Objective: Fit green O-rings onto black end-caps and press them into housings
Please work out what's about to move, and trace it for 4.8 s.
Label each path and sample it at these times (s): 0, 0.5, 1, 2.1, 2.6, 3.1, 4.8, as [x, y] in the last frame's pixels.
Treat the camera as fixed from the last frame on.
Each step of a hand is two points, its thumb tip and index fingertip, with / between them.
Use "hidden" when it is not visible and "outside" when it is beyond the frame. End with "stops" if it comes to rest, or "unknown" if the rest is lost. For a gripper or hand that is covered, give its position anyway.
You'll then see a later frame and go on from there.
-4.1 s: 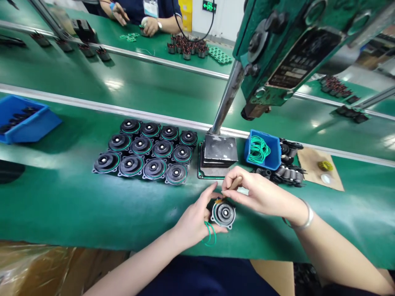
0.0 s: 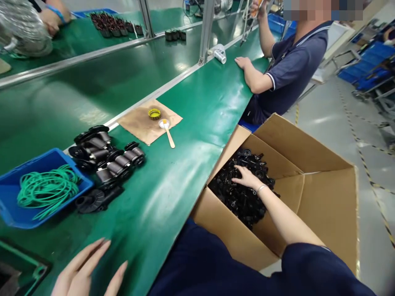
right hand: [233, 172]/[234, 167] [224, 204]/[224, 196] [221, 200]/[221, 193] [213, 197]/[212, 192] unknown

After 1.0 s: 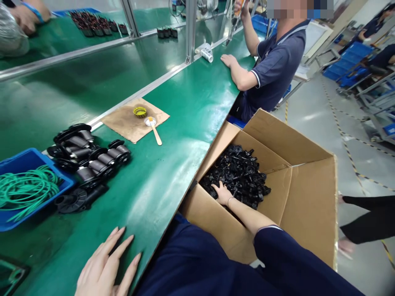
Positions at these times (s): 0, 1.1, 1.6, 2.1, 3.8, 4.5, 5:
left hand: [136, 257]/[133, 239] [126, 266]/[128, 250] [118, 265]/[117, 246] [5, 240]/[28, 223] [121, 208]/[69, 197] [111, 211]/[79, 202] [119, 210]/[80, 204]
right hand: [214, 196]/[215, 189] [207, 194]/[206, 189] unknown

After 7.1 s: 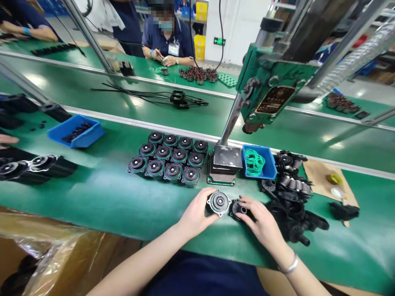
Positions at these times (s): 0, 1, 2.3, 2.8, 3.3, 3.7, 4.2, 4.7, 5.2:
black round housing with green seal: [218, 202] [212, 208] [232, 152] [231, 151] [231, 151] [230, 152] [230, 149] [232, 151] [255, 217]
black end-cap with spout: [240, 210] [222, 200] [241, 143] [240, 144] [240, 143] [239, 145] [239, 142] [241, 144] [272, 232]
press lever with red knob: [336, 45] hidden outside outside outside outside outside outside outside
left hand: [218, 214]/[217, 192] [220, 214]/[216, 192] [242, 157]/[237, 137] [241, 156]/[236, 137] [241, 156]/[235, 137] [242, 157]/[235, 138] [241, 156]/[235, 137] [241, 160]/[236, 139] [265, 238]/[280, 221]
right hand: [239, 212]/[240, 205] [219, 205]/[221, 197] unknown

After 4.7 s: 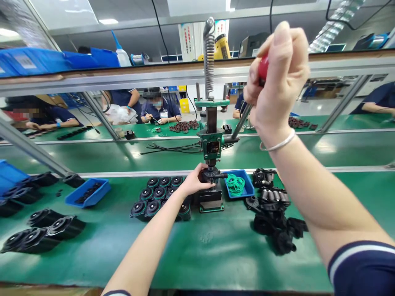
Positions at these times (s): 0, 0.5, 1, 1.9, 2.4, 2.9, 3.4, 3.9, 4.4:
black round housing with green seal: [209, 180] [230, 226] [394, 223] hidden hidden hidden hidden hidden hidden
black round housing with green seal: [184, 210] [184, 210] [183, 208] [215, 227] [217, 229] [215, 231] [212, 232] stops
black end-cap with spout: [213, 173] [240, 233] outside hidden hidden hidden hidden hidden hidden
black end-cap with spout: hidden hidden hidden [244, 225] [231, 223] [221, 218] [214, 222] stops
press lever with red knob: [246, 113] [235, 106] [235, 106] [235, 106] hidden hidden hidden hidden hidden
left hand: [215, 185]/[209, 170] [243, 244]/[242, 221] [186, 210]/[182, 191] [217, 237]/[213, 208] [217, 242]/[211, 218] [218, 240]/[213, 216] stops
right hand: [284, 28]/[261, 53] [232, 243]/[227, 220] [382, 201]/outside [248, 234]/[242, 220] [228, 227]/[224, 216] [225, 218]/[222, 212] [216, 225]/[212, 218] stops

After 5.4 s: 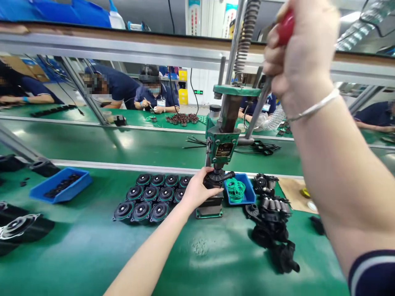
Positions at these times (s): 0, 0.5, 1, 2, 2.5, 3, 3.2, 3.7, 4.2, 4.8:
black round housing with green seal: [212, 184] [214, 184] [215, 186] [238, 251] [389, 243] outside outside hidden hidden hidden
black round housing with green seal: [180, 196] [180, 196] [180, 196] [180, 196] [183, 195] [196, 221] [202, 233] [211, 236] [208, 239] [206, 240]
black end-cap with spout: [217, 177] [219, 177] [221, 180] [250, 259] outside outside outside hidden hidden hidden
black end-cap with spout: [318, 224] [318, 224] [318, 224] [318, 224] [318, 224] [323, 224] [341, 229] [232, 249] [218, 233] [214, 233]
left hand: [222, 190]/[213, 171] [222, 190]/[213, 172] [222, 190]/[211, 173] [241, 253]/[241, 231] [192, 197]/[190, 177] unknown

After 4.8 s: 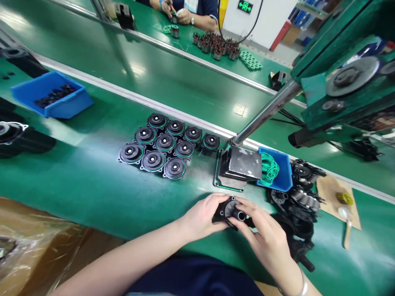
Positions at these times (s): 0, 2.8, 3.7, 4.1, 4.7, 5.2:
black round housing with green seal: [222, 212] [278, 166] outside outside outside hidden
black round housing with green seal: [175, 168] [175, 168] [175, 168] [172, 169] [221, 207] [227, 207]
black end-cap with spout: [238, 214] [291, 159] outside outside outside hidden
black end-cap with spout: [280, 224] [280, 224] [280, 224] [280, 224] [276, 226] [245, 223]
left hand: [231, 226]/[230, 200] [265, 171]/[266, 141] [282, 274]/[320, 269] [180, 176]/[173, 146] [222, 218]/[230, 191] [228, 226]/[227, 192]

